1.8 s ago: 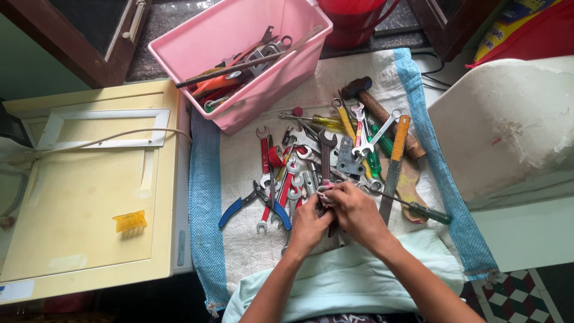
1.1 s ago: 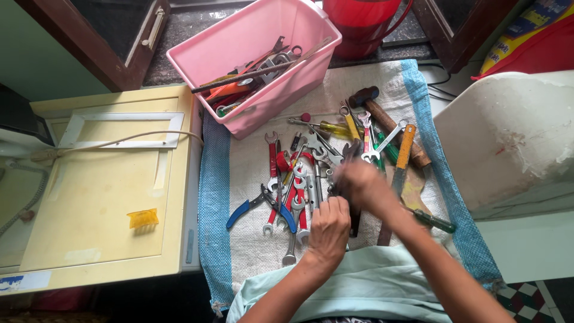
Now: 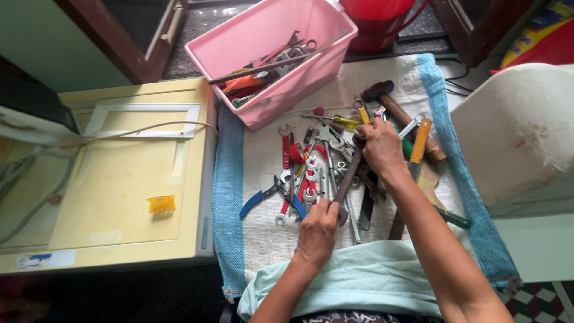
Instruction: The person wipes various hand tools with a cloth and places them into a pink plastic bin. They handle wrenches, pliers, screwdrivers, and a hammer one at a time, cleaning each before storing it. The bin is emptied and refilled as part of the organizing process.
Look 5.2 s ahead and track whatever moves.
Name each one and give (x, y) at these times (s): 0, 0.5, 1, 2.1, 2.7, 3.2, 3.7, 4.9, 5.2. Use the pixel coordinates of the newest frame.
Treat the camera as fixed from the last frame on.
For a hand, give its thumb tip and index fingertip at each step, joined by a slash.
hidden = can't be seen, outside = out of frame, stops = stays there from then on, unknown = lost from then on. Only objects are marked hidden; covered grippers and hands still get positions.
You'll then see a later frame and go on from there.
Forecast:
pink and white wiping cloth: (361, 135) (352, 168) (362, 149) (365, 150) (364, 146) (369, 150) (408, 162) (340, 177) (351, 158)
large dark open-ended wrench: (348, 178) (352, 180) (345, 181) (274, 50) stops
silver open-ended wrench: (337, 143) (337, 143) (337, 143) (337, 143) (337, 143) (337, 143) (352, 166) (331, 180) (335, 181)
long dark metal rod: (258, 69) (258, 69) (258, 69) (276, 69) (270, 48) (256, 70) stops
left hand: (331, 216)/(335, 207) (329, 218)/(335, 202) (331, 216)/(330, 191) (250, 74)/(241, 72) (249, 57)/(240, 60) (340, 168)/(343, 158) (330, 150)/(325, 148) (321, 208)/(326, 188) (320, 207)/(325, 188)
right hand: (369, 141)/(360, 132) (354, 179)/(348, 171) (365, 161)/(361, 146) (363, 161)/(364, 148) (362, 157)/(362, 143) (369, 156)/(370, 143) (413, 161)/(415, 150) (352, 180)/(341, 178) (355, 169)/(344, 166)

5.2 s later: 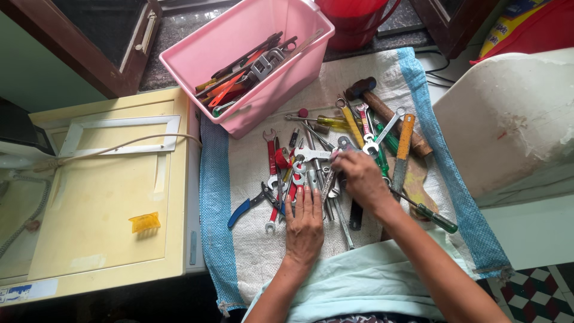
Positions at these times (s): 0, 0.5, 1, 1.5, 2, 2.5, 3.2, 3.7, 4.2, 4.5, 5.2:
pink and white wiping cloth: (338, 158) (306, 187) (315, 161) (340, 151) (340, 151) (343, 150) (355, 161) (356, 157) (347, 167) (350, 142) (353, 168)
silver open-ended wrench: (325, 182) (315, 166) (308, 182) (256, 84) (253, 71) hidden hidden hidden hidden hidden hidden
blue-handled pliers: (262, 198) (262, 198) (262, 198) (262, 198) (262, 198) (260, 200) (308, 166) (337, 168) (324, 168) (344, 175) (263, 98)
left hand: (311, 210)/(315, 190) (299, 187)/(312, 187) (313, 196)/(316, 192) (239, 107)/(257, 111) (268, 174)/(256, 168) (257, 205)/(247, 201) (293, 180)/(306, 181) (324, 174)/(327, 174) (335, 192)/(326, 180) (335, 194)/(334, 193) (270, 124)/(265, 113)
right hand: (343, 169)/(332, 167) (310, 206)/(306, 189) (321, 179)/(311, 175) (344, 162)/(336, 155) (345, 163)/(336, 155) (344, 161)/(338, 153) (353, 180)/(348, 171) (355, 182)/(356, 165) (349, 189)/(339, 178) (353, 168)/(341, 154) (363, 178)/(356, 169)

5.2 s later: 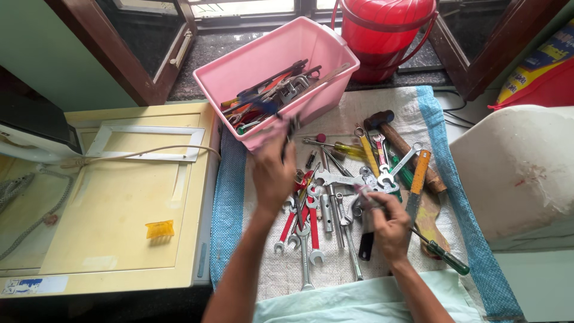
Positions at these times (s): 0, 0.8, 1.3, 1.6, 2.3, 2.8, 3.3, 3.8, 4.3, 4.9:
pink and white wiping cloth: (366, 196) (378, 193) (363, 194) (351, 183) (379, 177) (342, 200) (379, 192) (374, 198) (392, 201) (394, 196)
blue-handled pliers: (285, 119) (261, 93) stops
flat multi-size spanner: (339, 179) (351, 175) (333, 198) (327, 202) (332, 196) (328, 200) (338, 196) (264, 86) (267, 71) (267, 71)
left hand: (290, 145)/(286, 134) (341, 174)/(340, 169) (330, 205)/(329, 193) (323, 206)/(324, 196) (321, 214)/(322, 201) (323, 220)/(326, 207) (311, 215)/(316, 203) (254, 100)/(247, 82) (368, 199)/(368, 197) (378, 228)/(366, 226)
right hand: (376, 207)/(369, 197) (385, 210)/(383, 198) (365, 212)/(363, 197) (345, 203)/(334, 192) (374, 195)/(367, 180) (348, 213)/(336, 199) (377, 211)/(369, 199) (374, 215)/(365, 203) (402, 209)/(401, 194) (401, 203)/(402, 187)

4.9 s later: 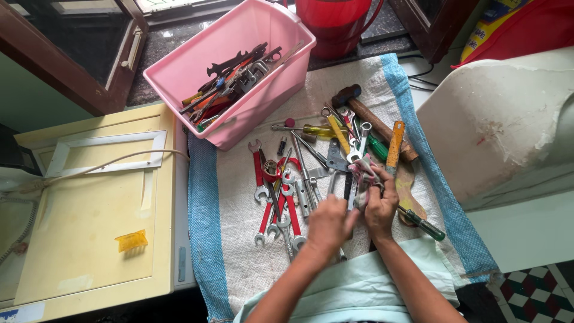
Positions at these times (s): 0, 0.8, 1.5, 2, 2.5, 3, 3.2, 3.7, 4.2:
pink and white wiping cloth: (366, 176) (326, 196) (326, 205) (339, 166) (307, 196) (346, 154) (305, 198) (339, 155) (301, 179)
long silver combination wrench: (361, 146) (336, 177) (333, 185) (315, 198) (325, 186) (314, 193) (321, 188) (308, 192) (316, 186)
left hand: (354, 210)/(342, 209) (315, 220)/(309, 210) (316, 221)/(309, 211) (302, 212)/(301, 202) (295, 206)/(286, 201) (293, 208)/(285, 202) (290, 211)/(284, 202) (286, 215)/(284, 201) (286, 211)/(283, 197)
right hand: (374, 182)/(372, 167) (337, 209)/(323, 197) (338, 212)/(323, 201) (331, 204)/(320, 189) (325, 206)/(311, 192) (341, 189)/(326, 177) (329, 203)/(310, 191) (332, 187)/(321, 173) (320, 193)/(301, 180)

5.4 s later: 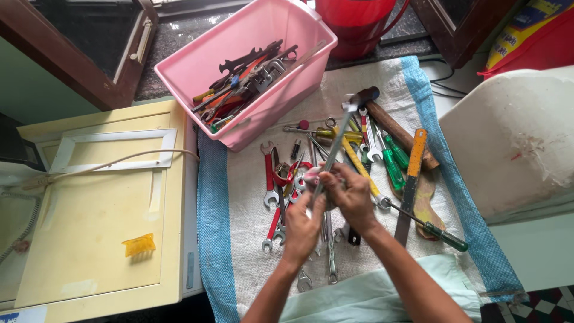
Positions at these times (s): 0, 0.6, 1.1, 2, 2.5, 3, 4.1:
pink and white wiping cloth: (317, 179) (360, 177) (347, 187) (365, 150) (355, 166) (339, 202) (403, 203)
long silver combination wrench: (333, 153) (257, 85) (236, 79) (236, 79) (236, 79) hidden hidden
yellow-handled ring spanner: (356, 161) (347, 159) (351, 136) (343, 180) (347, 223) (301, 178) (225, 90)
left hand: (319, 195)/(325, 199) (242, 113)/(240, 111) (314, 157)/(316, 149) (340, 197)/(343, 209) (337, 181)/(320, 170) (311, 157)/(314, 152) (239, 76)/(245, 80)
right hand: (324, 178)/(318, 170) (353, 182)/(360, 171) (345, 170)/(344, 164) (362, 137)/(354, 141) (346, 160)/(342, 165) (328, 205)/(330, 193) (391, 213)/(398, 189)

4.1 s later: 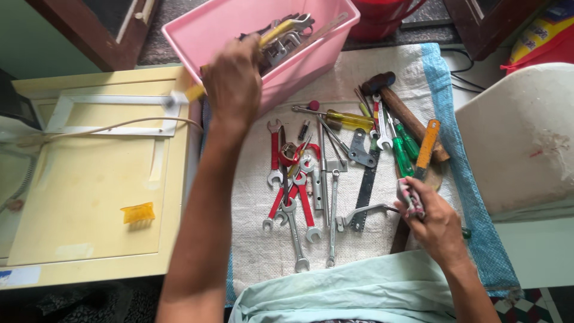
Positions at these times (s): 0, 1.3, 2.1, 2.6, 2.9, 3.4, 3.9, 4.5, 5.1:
pink and white wiping cloth: (410, 197) (335, 194) (353, 189) (347, 193) (351, 188) (381, 147) (359, 186) (345, 196) (367, 187)
yellow-handled ring spanner: (238, 61) (251, 71) stops
dark green-handled screwdriver: (463, 232) (327, 210) hidden hidden hidden hidden hidden hidden hidden
red-handled open-ended wrench: (275, 152) (275, 152) (275, 154) (274, 156) (279, 158) (356, 198) (343, 174) (293, 178) (310, 175)
left hand: (251, 49)/(257, 54) (322, 196)/(337, 193) (285, 149)/(276, 146) (284, 171)/(266, 169) (285, 165)/(278, 174) (351, 225)/(346, 232) (347, 205)/(355, 208) (283, 157)/(299, 153) (310, 167)/(312, 165)
right hand: (396, 207)/(406, 183) (336, 214)/(339, 186) (355, 202)/(355, 183) (348, 204)/(348, 185) (350, 197)/(351, 178) (378, 145)/(376, 139) (345, 192)/(352, 172) (331, 207)/(333, 193) (356, 193)/(353, 181)

